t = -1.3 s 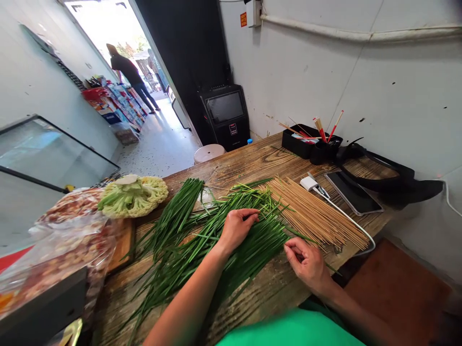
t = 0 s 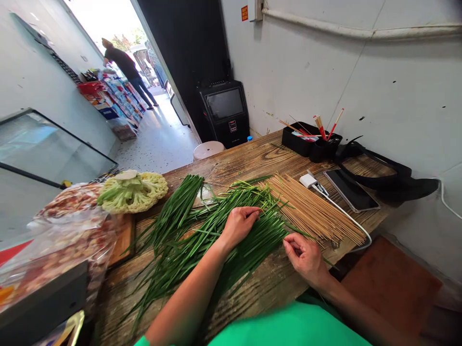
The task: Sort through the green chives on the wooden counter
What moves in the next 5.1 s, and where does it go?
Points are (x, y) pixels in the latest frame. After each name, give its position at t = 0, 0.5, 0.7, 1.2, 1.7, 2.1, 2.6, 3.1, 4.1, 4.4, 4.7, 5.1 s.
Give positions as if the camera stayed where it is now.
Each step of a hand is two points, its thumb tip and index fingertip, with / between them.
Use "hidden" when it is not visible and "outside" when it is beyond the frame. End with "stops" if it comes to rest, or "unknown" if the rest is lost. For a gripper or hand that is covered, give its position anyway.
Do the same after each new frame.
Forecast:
left hand: (257, 212)/(263, 212) (257, 211)/(263, 210) (257, 212)/(263, 210) (259, 214)/(265, 212) (238, 207)/(245, 205) (248, 206)/(244, 206) (247, 202)/(248, 206) (256, 205)/(258, 201) (259, 211)/(262, 220) (259, 213)/(264, 217) (262, 223)/(269, 220) (254, 209)/(252, 209)

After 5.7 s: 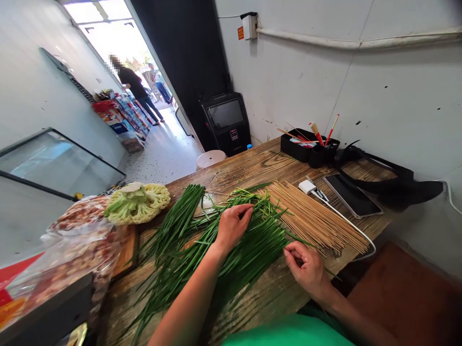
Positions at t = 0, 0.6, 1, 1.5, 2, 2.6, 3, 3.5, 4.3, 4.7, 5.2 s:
bunch of green chives on a bamboo skewer: (250, 253) (251, 255) (251, 255) (251, 255) (252, 254) (271, 214) (241, 157) (239, 260) (246, 254) stops
single loose chive strand: hidden hidden hidden hidden hidden hidden hidden hidden hidden (191, 229) (191, 216)
left hand: (252, 210)/(254, 208) (257, 216)/(261, 220) (258, 218)/(261, 221) (258, 218)/(263, 219) (249, 213)/(253, 214) (241, 241)/(233, 244) (210, 260)/(217, 247) (164, 258)/(173, 249) (179, 244)/(188, 243) (176, 215)/(186, 211) (180, 206)/(187, 195)
right hand: (286, 251)/(284, 255) (286, 251)/(285, 254) (286, 251)/(285, 254) (286, 251)/(284, 254) (287, 251)/(286, 255) (329, 216)/(326, 210) (323, 206)/(314, 186) (282, 252)/(279, 249) (286, 252)/(284, 252) stops

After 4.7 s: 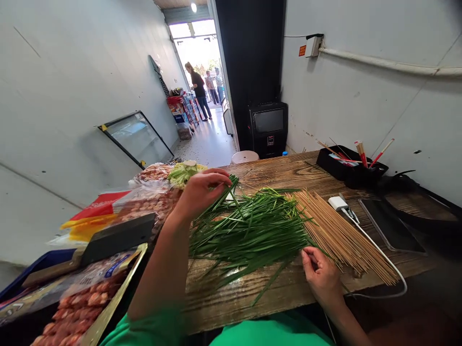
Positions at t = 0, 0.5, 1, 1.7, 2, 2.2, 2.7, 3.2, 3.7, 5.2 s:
single loose chive strand: (235, 199) (238, 189) hidden hidden hidden hidden hidden hidden hidden hidden
left hand: (229, 185)/(234, 186) (234, 179)/(239, 174) (232, 200)/(238, 183) (250, 199)/(251, 198) (255, 190)/(259, 190) (265, 196)/(270, 195) (284, 213)/(282, 217) (283, 216)/(285, 217) stops

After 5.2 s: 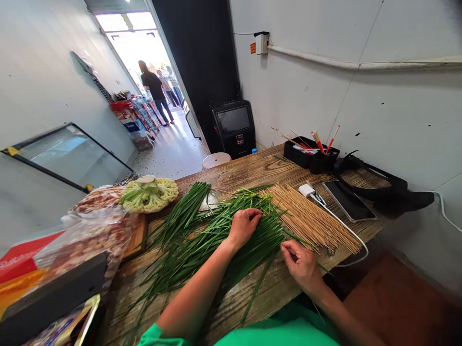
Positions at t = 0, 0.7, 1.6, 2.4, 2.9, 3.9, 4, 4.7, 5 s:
left hand: (260, 215)/(263, 215) (260, 215)/(263, 215) (259, 215)/(263, 215) (262, 221)/(269, 220) (239, 226)/(244, 224) (210, 203)/(213, 191) (224, 213)/(230, 202) (259, 215)/(261, 217) (261, 215)/(264, 214)

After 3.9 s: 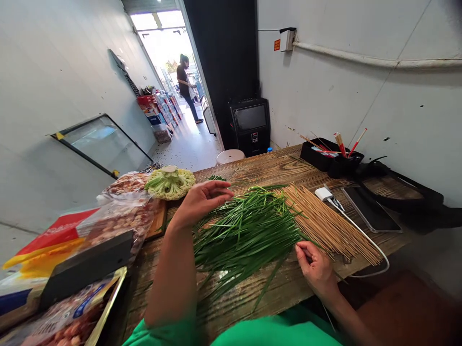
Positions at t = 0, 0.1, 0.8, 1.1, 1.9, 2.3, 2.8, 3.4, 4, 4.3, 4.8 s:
left hand: (230, 196)/(232, 185) (243, 207)/(248, 197) (274, 213)/(275, 216) (275, 213)/(278, 213) (276, 214)/(280, 215) (276, 213)/(279, 215) (277, 214)/(281, 215) (247, 203)/(247, 204) (252, 194)/(251, 195) (269, 200)/(271, 200) (275, 211)/(276, 212)

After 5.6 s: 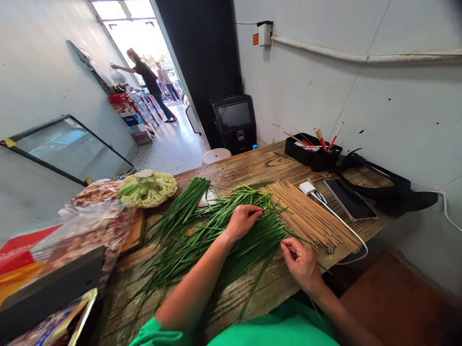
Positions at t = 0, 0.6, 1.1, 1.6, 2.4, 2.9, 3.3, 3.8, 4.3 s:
left hand: (261, 212)/(265, 212) (226, 184)/(238, 186) (178, 174)/(196, 175) (233, 213)/(233, 214) (256, 211)/(258, 209) (264, 210)/(265, 212) (265, 214)/(265, 211) stops

